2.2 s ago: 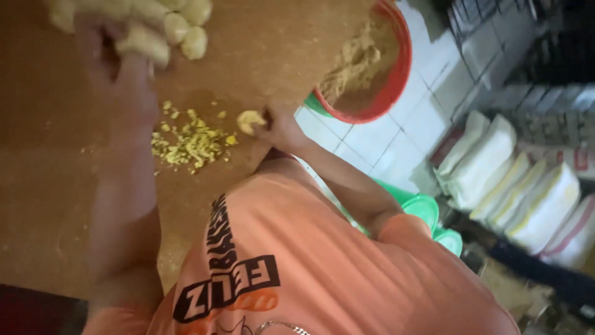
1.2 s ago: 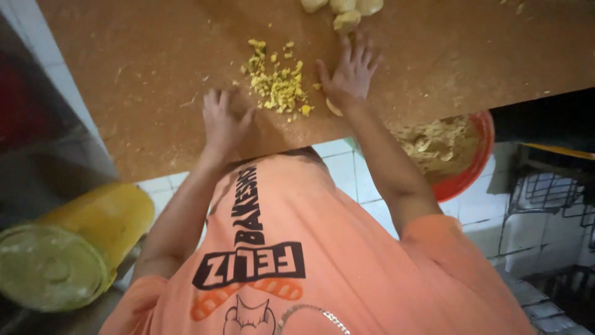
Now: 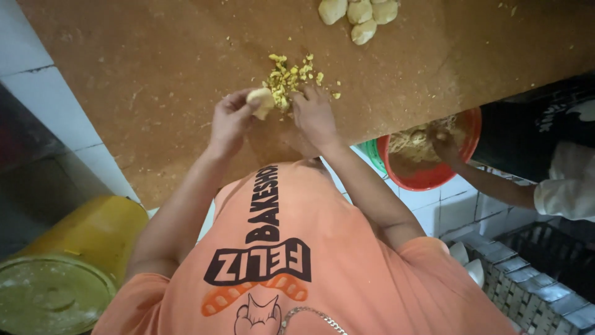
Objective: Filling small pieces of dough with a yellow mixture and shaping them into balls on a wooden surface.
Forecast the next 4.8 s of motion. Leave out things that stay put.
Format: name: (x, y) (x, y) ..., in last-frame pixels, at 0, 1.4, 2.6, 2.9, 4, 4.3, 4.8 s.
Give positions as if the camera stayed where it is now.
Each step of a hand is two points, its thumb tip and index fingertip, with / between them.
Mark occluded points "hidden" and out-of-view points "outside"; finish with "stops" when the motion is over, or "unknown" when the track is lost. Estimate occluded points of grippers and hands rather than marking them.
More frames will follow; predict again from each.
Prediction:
pale dough piece: (261, 100) (303, 90) (343, 111) (333, 115) (438, 128) stops
pale dough piece: hidden hidden hidden outside (384, 103) (372, 107) (360, 112)
left hand: (258, 99)/(256, 89) (299, 76)/(307, 67) (331, 93)/(327, 76) outside (313, 138)/(287, 86) (330, 113)/(305, 72) (326, 102)/(304, 53)
right hand: (292, 104)/(297, 100) (314, 79)/(319, 76) (358, 110)/(365, 106) (353, 113)/(352, 113) (378, 116)/(387, 100) (365, 113)/(379, 105) (363, 80)/(390, 65)

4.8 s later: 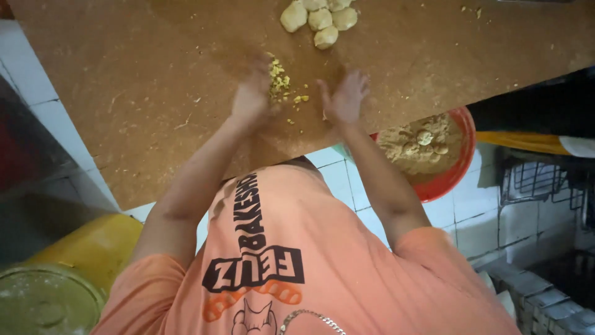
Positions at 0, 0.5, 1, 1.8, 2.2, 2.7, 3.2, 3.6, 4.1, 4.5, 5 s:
pale dough piece: (326, 114) (252, 102) (224, 105) (264, 97) (258, 87) (266, 80) (267, 76) (273, 90) (322, 108) (317, 104) (434, 126)
left hand: (291, 104)/(265, 57) (255, 108)/(258, 99) (217, 100)/(217, 88) (276, 102)/(264, 84) (264, 92)/(258, 77) (259, 82)/(261, 64) (259, 86)/(262, 67) (265, 101)/(265, 84) (254, 101)/(251, 83) (282, 104)/(276, 89) (368, 85)/(376, 67)
right hand: (323, 81)/(353, 67) (270, 95)/(277, 85) (259, 115)/(258, 93) (276, 110)/(274, 97) (261, 94)/(261, 89) (270, 80)/(281, 75) (269, 90)/(267, 84) (272, 106)/(279, 96) (323, 114)/(326, 109) (317, 108)/(325, 102) (420, 131)/(441, 133)

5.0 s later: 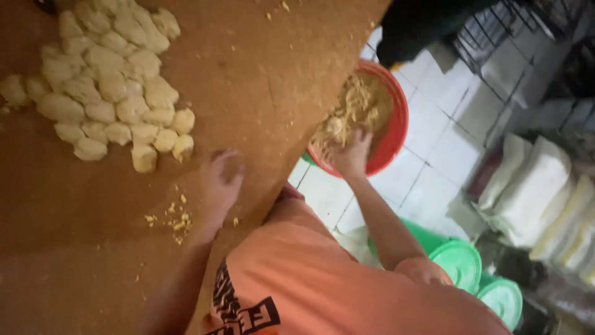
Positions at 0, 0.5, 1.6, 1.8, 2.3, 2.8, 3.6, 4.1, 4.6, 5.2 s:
pale dough piece: (183, 147) (183, 147) hidden hidden hidden hidden (186, 138) (236, 169) stops
handful of crumbly yellow filling: hidden outside outside outside outside (169, 152) (162, 230) (179, 213) (176, 207) (176, 207)
left hand: (245, 166)/(236, 151) (277, 29)/(271, 0) outside outside outside (175, 177)/(155, 147) (193, 276)/(131, 263) (202, 216)/(154, 203) (207, 237)/(165, 207) (219, 220)/(168, 219)
right hand: (327, 140)/(345, 128) outside outside outside outside (177, 165)/(147, 146) (167, 170)/(168, 148) (220, 189)/(211, 188) (195, 167)/(204, 125) (234, 177)/(239, 164)

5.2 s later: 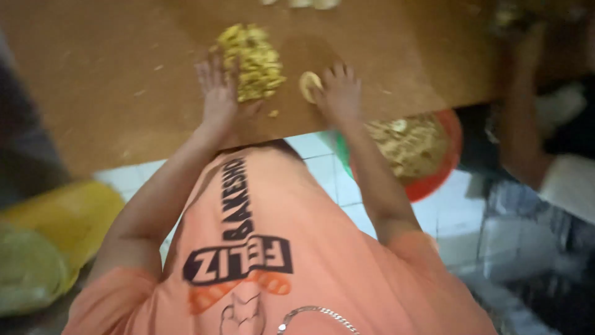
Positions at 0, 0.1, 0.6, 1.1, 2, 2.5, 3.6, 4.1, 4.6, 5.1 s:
pale dough piece: (310, 87) (306, 97) (183, 86) (223, 60) (231, 64) (222, 56) (296, 82) (297, 85) (377, 122) (377, 122)
pale dough piece: hidden hidden hidden hidden hidden hidden outside (248, 24) (302, 128) (257, 84)
left hand: (261, 105)/(236, 57) (253, 112)/(235, 70) (183, 86)/(193, 78) (237, 72)/(237, 55) (226, 65)/(232, 55) (221, 72)/(218, 67) (275, 5)/outside (244, 20)/(252, 17) (293, 120)/(299, 113) (199, 124)/(217, 96)
right hand: (309, 87)/(321, 83) (302, 103)/(310, 95) (238, 77)/(234, 54) (240, 83)/(233, 58) (242, 69)/(247, 57) (241, 77)/(238, 74) (303, 92)/(302, 90) (292, 96)/(294, 90) (300, 136)/(311, 125) (258, 95)/(256, 85)

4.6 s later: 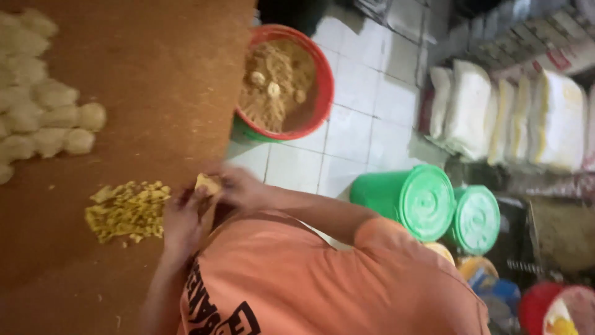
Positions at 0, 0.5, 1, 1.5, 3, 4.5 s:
pale dough piece: (208, 184) (152, 208) (173, 172) (117, 277) (87, 231) (50, 277)
left hand: (198, 189)/(194, 181) (176, 272)/(155, 247) (182, 240)/(173, 237) (123, 265)/(116, 253) (97, 231)/(89, 219) (68, 269)/(57, 268)
right hand: (213, 190)/(207, 176) (168, 207)/(157, 206) (143, 156)/(140, 128) (141, 233)/(124, 217) (109, 218)/(87, 206) (115, 194)/(118, 191)

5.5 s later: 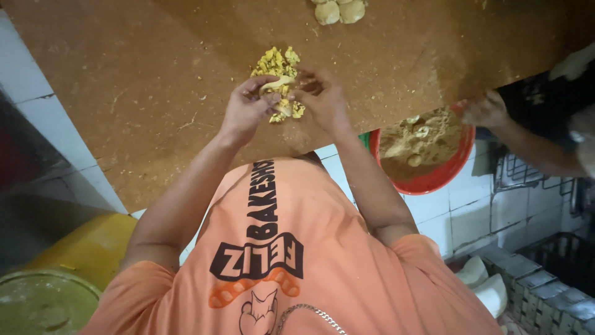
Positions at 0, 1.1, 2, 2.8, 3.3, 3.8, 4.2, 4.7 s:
pale dough piece: (279, 91) (301, 94) (328, 102) (426, 138) stops
pale dough piece: hidden hidden hidden (342, 109) (280, 70) (320, 105) hidden hidden
left hand: (282, 96)/(276, 79) (283, 106)/(291, 96) (278, 77)/(266, 63) (407, 43)/(409, 42) unknown
right hand: (286, 94)/(294, 71) (300, 101)/(309, 100) (332, 98)/(332, 94) (337, 111)/(342, 103) (276, 71)/(298, 47) (320, 106)/(332, 99) (306, 104)/(320, 93) (309, 105)/(321, 92)

